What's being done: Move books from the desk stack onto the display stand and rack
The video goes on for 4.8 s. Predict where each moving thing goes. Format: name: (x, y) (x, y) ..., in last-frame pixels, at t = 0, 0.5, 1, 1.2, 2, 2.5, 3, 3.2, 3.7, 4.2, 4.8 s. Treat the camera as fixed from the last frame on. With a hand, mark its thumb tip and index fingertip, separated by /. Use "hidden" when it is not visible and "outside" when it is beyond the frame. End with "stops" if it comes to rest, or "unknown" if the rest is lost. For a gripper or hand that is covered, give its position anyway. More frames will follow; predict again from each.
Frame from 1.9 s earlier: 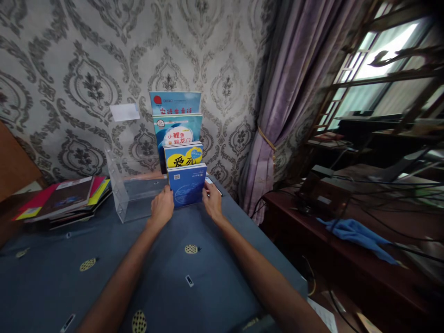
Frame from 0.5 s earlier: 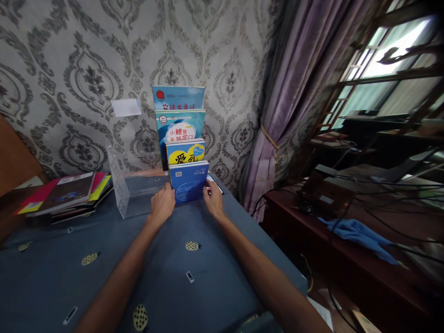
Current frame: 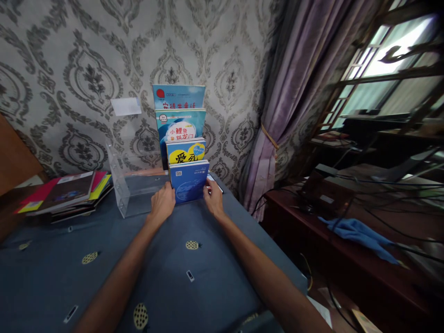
paperback book with blue illustrated front and brown back: (69, 190) (69, 190) (69, 190) (69, 190) (67, 193) (65, 204) (99, 261) (101, 260) (147, 251) stops
left hand: (172, 190)/(170, 189) (169, 192)/(167, 188) (121, 211)/(126, 202) (92, 209)/(96, 201) (64, 208)/(77, 195) (64, 230)/(76, 215) (88, 249)/(89, 243) (82, 245)/(83, 238) (118, 253)/(109, 252) (156, 255)/(162, 239) (132, 244)/(140, 232)
right hand: (205, 187)/(202, 178) (205, 188)/(203, 179) (207, 200)/(206, 194) (205, 207)/(204, 201) (203, 210)/(201, 203) (203, 210)/(201, 204) (201, 212)/(199, 205) (197, 215)/(194, 209) (186, 223)/(181, 219) (173, 236)/(169, 227) (136, 261)/(130, 245)

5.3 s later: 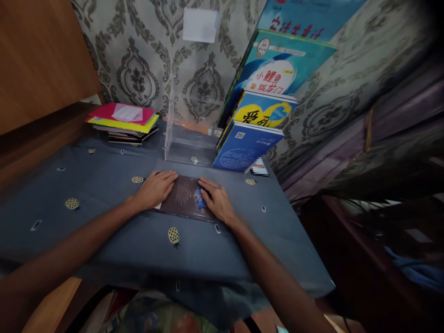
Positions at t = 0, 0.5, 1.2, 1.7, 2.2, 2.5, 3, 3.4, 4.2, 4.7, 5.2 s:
paperback book with blue illustrated front and brown back: (186, 197) (185, 196) (186, 195) (188, 196) (185, 190) (184, 189) (172, 186) stops
left hand: (172, 183)/(179, 178) (175, 185)/(179, 178) (179, 220)/(189, 193) (171, 208)/(181, 187) (163, 188)/(168, 175) (162, 186)/(167, 174) (162, 181)/(164, 170) (164, 180)/(164, 170) (164, 180)/(164, 168) stops
right hand: (201, 191)/(194, 182) (205, 189)/(196, 182) (208, 187)/(198, 181) (209, 184)/(205, 179) (208, 187)/(201, 187) (202, 191)/(195, 187) (192, 192)/(186, 183) (183, 182)/(178, 177) (185, 174)/(182, 167) (189, 173)/(184, 168) (189, 174)/(184, 170)

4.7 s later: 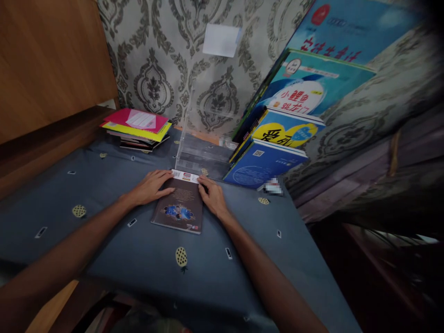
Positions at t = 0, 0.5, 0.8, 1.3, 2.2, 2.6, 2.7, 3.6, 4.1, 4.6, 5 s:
left hand: (174, 189)/(175, 178) (174, 188)/(176, 176) (174, 186)/(175, 174) (173, 185)/(177, 176) (194, 222)/(206, 217) (190, 232)/(205, 231) (190, 232)/(205, 230) (190, 233)/(192, 211) (187, 231)/(189, 208) (187, 225)/(190, 208) (186, 222)/(189, 208)
right hand: (199, 186)/(194, 180) (199, 187)/(194, 182) (199, 185)/(194, 181) (204, 185)/(198, 177) (205, 183)/(201, 174) (200, 190)/(198, 179) (200, 194)/(197, 182) (194, 237)/(188, 222) (193, 237)/(187, 220) (196, 236)/(188, 217) (196, 237)/(188, 222)

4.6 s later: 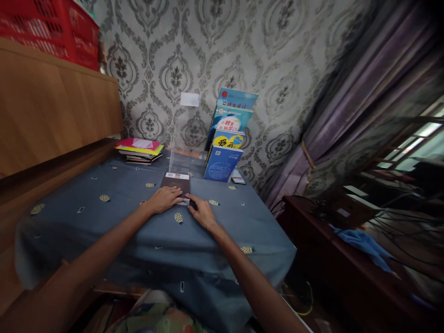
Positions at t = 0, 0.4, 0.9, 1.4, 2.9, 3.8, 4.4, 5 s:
paperback book with blue illustrated front and brown back: (175, 188) (175, 187) (175, 187) (176, 187) (178, 185) (179, 190) (178, 192) (179, 196)
left hand: (183, 200)/(183, 193) (182, 198)/(183, 193) (181, 198)/(183, 193) (182, 198)/(183, 193) (181, 197)/(183, 192) (175, 192)/(176, 185) (168, 178)/(170, 173) (171, 179)/(174, 178)
right hand: (189, 206)/(183, 195) (189, 207)/(183, 198) (188, 208)/(182, 200) (188, 208)/(182, 201) (190, 203)/(184, 198) (187, 184)/(184, 180) (188, 186)/(187, 182) (195, 189)/(191, 185)

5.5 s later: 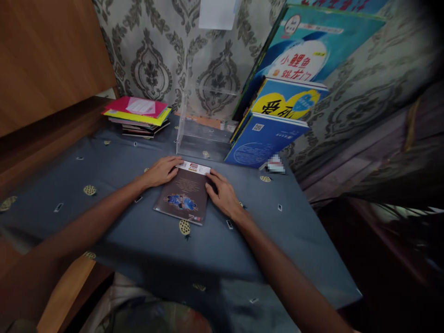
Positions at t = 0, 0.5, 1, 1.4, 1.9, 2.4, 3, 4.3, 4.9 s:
paperback book with blue illustrated front and brown back: (186, 191) (186, 191) (186, 193) (184, 208) (175, 234) (219, 166) (201, 188) stops
left hand: (177, 169)/(184, 163) (176, 169)/(184, 163) (177, 169)/(185, 164) (180, 174)/(187, 174) (190, 182)/(185, 190) (185, 162)/(194, 180) (187, 167)/(185, 154) (188, 179)/(193, 170) (216, 229)/(231, 220)
right hand: (206, 184)/(203, 174) (201, 206)/(195, 192) (195, 230)/(191, 203) (191, 261)/(186, 226) (182, 259)/(173, 245) (237, 165)/(232, 164) (214, 168)/(212, 170) (217, 171)/(210, 162) (220, 170)/(210, 163)

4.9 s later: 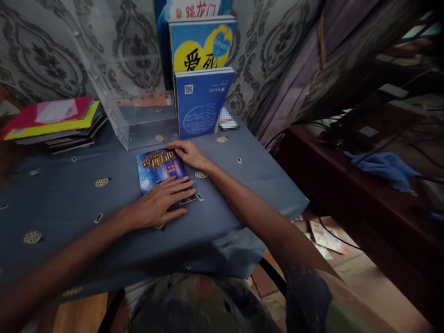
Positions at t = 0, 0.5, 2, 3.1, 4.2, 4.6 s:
paperback book with blue illustrated front and brown back: (164, 179) (160, 176) (145, 181) (158, 193) (171, 189) (170, 191)
left hand: (187, 209)/(198, 193) (174, 211)/(187, 206) (169, 179)/(167, 178) (147, 177)/(141, 181) (155, 180)/(157, 167) (155, 180)/(156, 167)
right hand: (177, 150)/(164, 147) (175, 148)/(168, 148) (169, 146)/(163, 151) (166, 165)/(157, 161) (169, 159)/(154, 159) (179, 164)/(172, 160)

